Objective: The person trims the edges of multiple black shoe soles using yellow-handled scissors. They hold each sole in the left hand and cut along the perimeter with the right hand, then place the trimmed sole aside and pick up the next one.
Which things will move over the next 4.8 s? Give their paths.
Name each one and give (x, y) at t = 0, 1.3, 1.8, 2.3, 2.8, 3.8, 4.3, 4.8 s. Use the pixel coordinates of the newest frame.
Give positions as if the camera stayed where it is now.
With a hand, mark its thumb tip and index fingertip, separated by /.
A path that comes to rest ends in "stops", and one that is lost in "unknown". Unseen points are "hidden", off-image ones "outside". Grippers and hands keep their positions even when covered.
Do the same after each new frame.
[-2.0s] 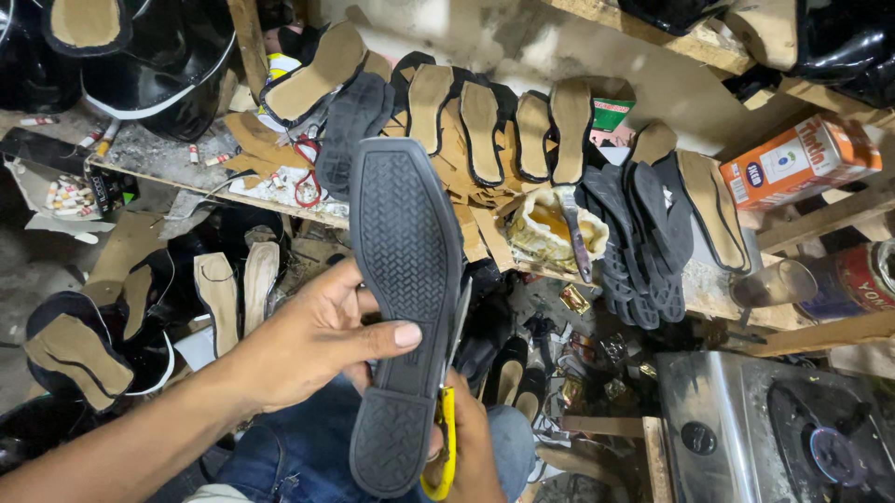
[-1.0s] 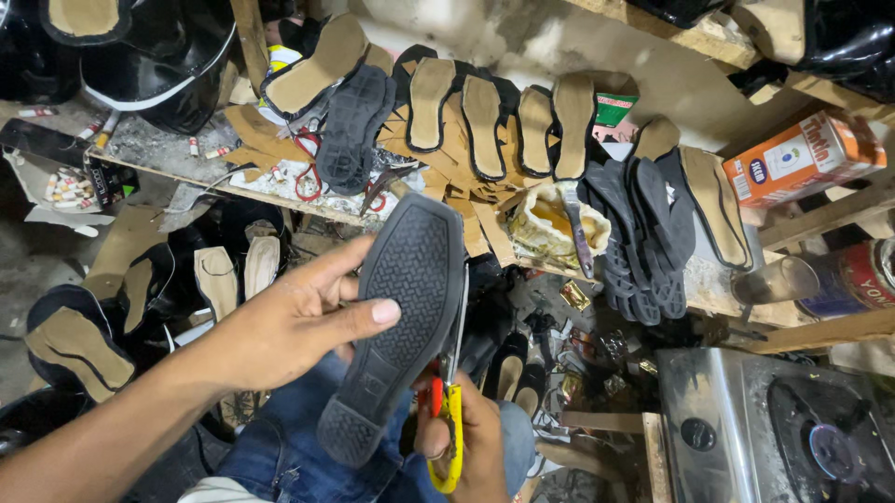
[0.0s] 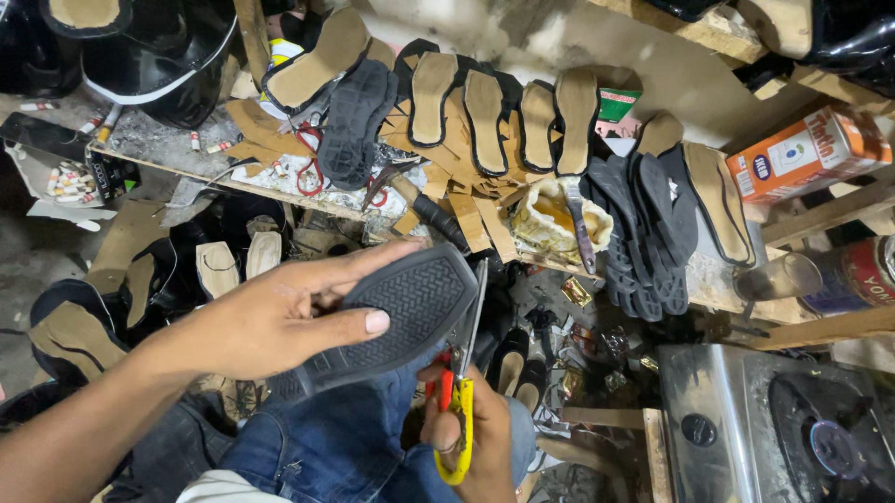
yellow and red handled scissors: (460, 374) (469, 358) (626, 375) (743, 314) (607, 329) (465, 365) (433, 377) (437, 378)
black rubber shoe sole: (383, 323) (369, 284) (478, 253) (647, 234) (649, 211) stops
black rubber shoe sole: (357, 123) (357, 123) (357, 123) (357, 123) (358, 112) (375, 252) (382, 271) (386, 280)
left hand: (378, 327)/(414, 246) (364, 224)/(412, 243) (313, 196)/(344, 155) (364, 198)/(347, 147) (380, 158)/(358, 133) (390, 230)/(396, 190) (418, 293)/(398, 179) (414, 288)/(396, 179)
right hand: (440, 414)/(427, 369) (435, 400)/(439, 356) (539, 372)/(555, 345) (688, 291)/(689, 286) (562, 328)/(574, 315) (416, 390)/(444, 346) (414, 452)/(414, 336) (425, 442)/(406, 372)

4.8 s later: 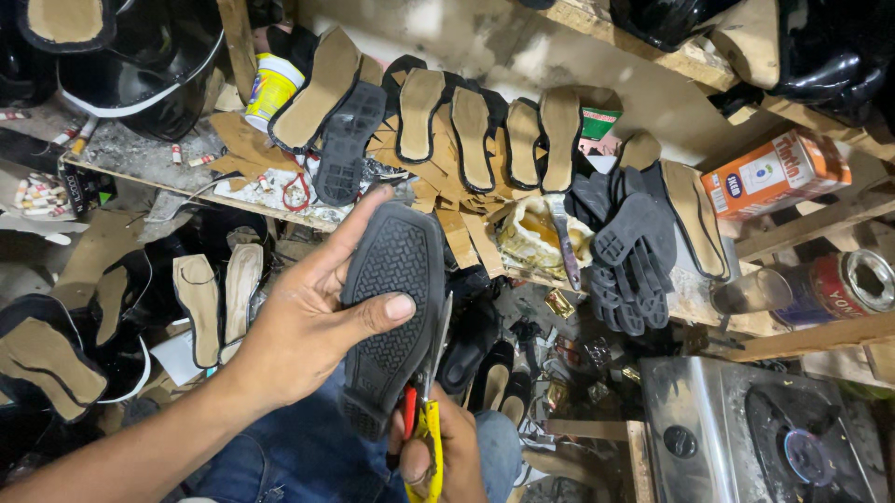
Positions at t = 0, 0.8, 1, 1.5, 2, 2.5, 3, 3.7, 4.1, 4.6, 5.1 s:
yellow and red handled scissors: (425, 395) (435, 400) (436, 402) (439, 403) (438, 411) (437, 405) (438, 390) (434, 401) (425, 406) (427, 406) (433, 402)
black rubber shoe sole: (390, 316) (404, 338) (397, 337) (400, 347) (374, 350) (364, 342) (363, 252) (398, 247) (387, 228) (384, 212) (393, 235)
left hand: (404, 307)/(385, 196) (413, 331)/(408, 214) (405, 315)/(405, 211) (414, 328)/(436, 256) (394, 348)/(439, 290) (375, 334)/(436, 280) (363, 190)/(311, 196) (401, 297)/(368, 216) (395, 295)/(373, 186) (392, 288)/(375, 163) (401, 321)/(403, 205)
right hand: (414, 462)/(392, 389) (426, 469)/(403, 379) (399, 426)/(413, 373) (425, 467)/(408, 387) (436, 485)/(404, 395) (417, 431)/(413, 408) (416, 433)/(415, 403) (435, 433)/(384, 371) (434, 465)/(394, 388) (410, 469)/(394, 402) (422, 440)/(406, 386)

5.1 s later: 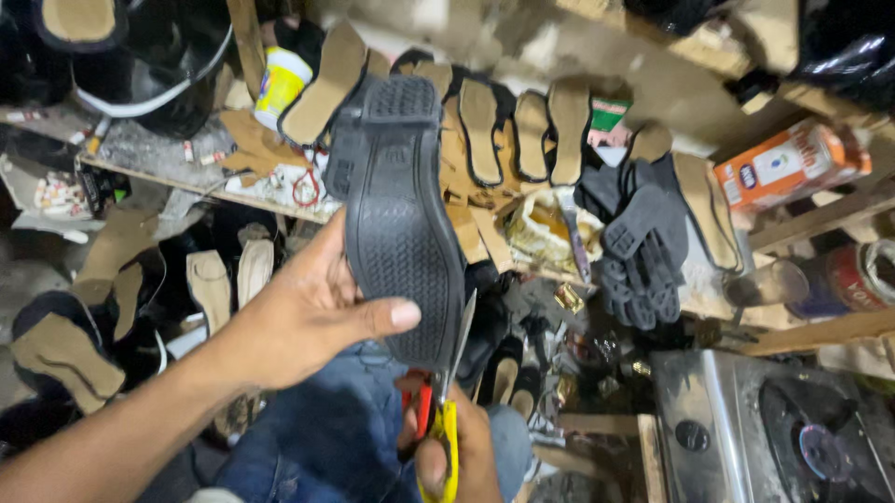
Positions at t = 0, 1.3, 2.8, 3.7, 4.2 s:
yellow and red handled scissors: (442, 395) (440, 393) (454, 379) (446, 391) (442, 389)
black rubber shoe sole: (401, 224) (409, 239) (413, 363) (382, 357) (383, 310)
left hand: (410, 315)/(411, 199) (388, 284)/(406, 234) (412, 343)/(433, 298) (396, 342)/(428, 290) (382, 318)/(411, 265)
right hand: (432, 432)/(416, 379) (415, 418)/(415, 391) (428, 396)/(422, 366) (438, 469)/(414, 381) (409, 438)/(415, 384)

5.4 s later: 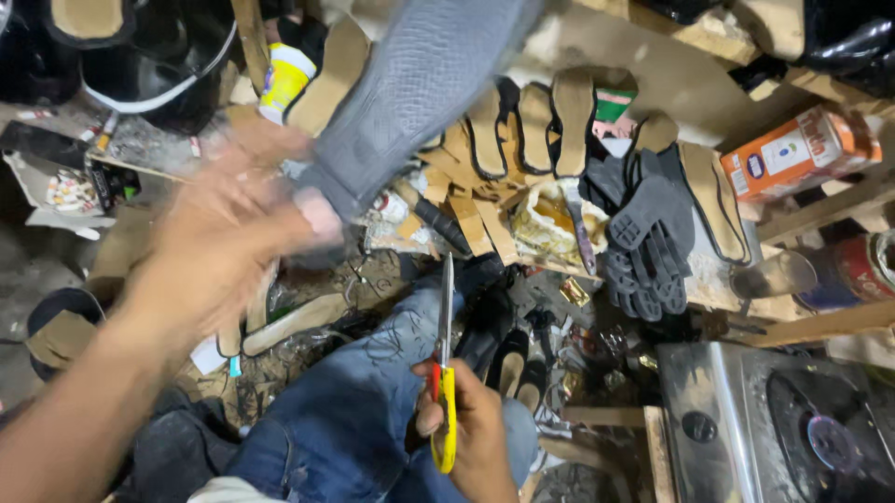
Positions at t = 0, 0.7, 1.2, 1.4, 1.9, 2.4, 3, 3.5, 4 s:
yellow and red handled scissors: (445, 363) (433, 385) (436, 384) (436, 384) (442, 395) (449, 397) (454, 358) (472, 348) (502, 363)
black rubber shoe sole: (406, 98) (372, 222) (384, 195) (393, 201) (392, 232) (404, 272) (410, 310) (394, 287) (383, 235)
left hand: (325, 197)/(307, 122) (395, 289)/(394, 199) (398, 318)/(425, 223) (398, 323)/(427, 246) (401, 285)/(394, 199) (412, 318)/(410, 227) (407, 355)/(426, 264) (389, 321)/(414, 264) (402, 266)/(406, 271)
right hand: (415, 397)/(420, 371) (425, 443)/(399, 382) (415, 402)/(413, 375) (415, 412)/(411, 386) (421, 423)/(402, 391) (413, 403)/(414, 363) (444, 411)/(422, 347) (436, 376)/(446, 344) (425, 380)/(447, 340)

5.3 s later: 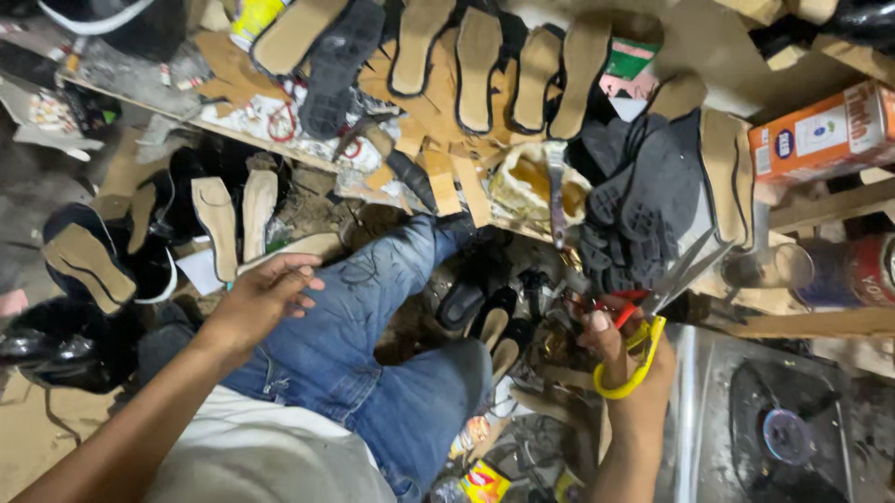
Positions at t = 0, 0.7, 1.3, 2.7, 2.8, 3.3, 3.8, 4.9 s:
yellow and red handled scissors: (649, 310) (540, 361) (570, 371) (523, 344) (512, 346) (481, 259) (452, 255) (410, 278)
black rubber shoe sole: (340, 67) (340, 67) (340, 67) (340, 67) (350, 54) (260, 16) (333, 170) (288, 202)
left hand: (305, 275)/(318, 266) (216, 293)/(231, 278) (189, 296)/(207, 281) (363, 172)/(360, 118) (366, 162)/(364, 112) outside/(241, 12) (343, 111)/(365, 113) (351, 212)/(373, 171)
right hand: (600, 316)/(608, 305) (500, 355)/(505, 348) (522, 360)/(525, 360) (478, 352)/(489, 346) (465, 348)/(483, 337) (436, 273)/(456, 263) (393, 272)/(418, 252) (383, 315)/(378, 285)

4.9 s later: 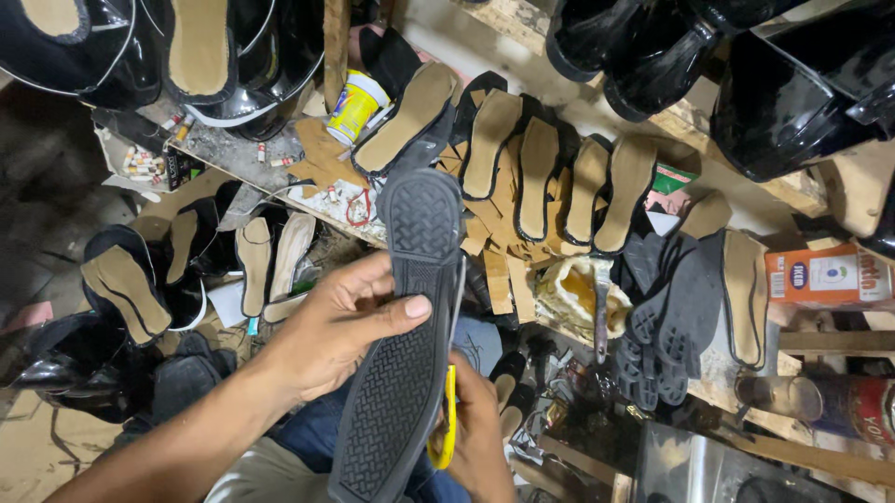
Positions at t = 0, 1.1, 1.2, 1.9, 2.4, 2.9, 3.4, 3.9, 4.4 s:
yellow and red handled scissors: (450, 363) (440, 355) (437, 360) (435, 370) (435, 373) (441, 362) (428, 352) (436, 374) (438, 375)
black rubber shoe sole: (403, 342) (378, 339) (372, 315) (375, 296) (374, 277) (373, 274) (400, 267) (361, 216) (366, 203)
left hand: (421, 315)/(441, 273) (392, 309)/(417, 262) (382, 290)/(402, 250) (399, 294)/(416, 263) (390, 288)/(415, 255) (397, 285)/(415, 249) (378, 348)/(408, 293) (408, 305)/(388, 220) (407, 294)/(407, 205)
right hand: (421, 398)/(419, 365) (418, 376)/(412, 354) (404, 398)/(405, 357) (409, 426)/(402, 356) (414, 412)/(411, 369) (431, 393)/(425, 366) (408, 386)/(408, 387) (416, 446)/(405, 353) (425, 430)/(406, 372)

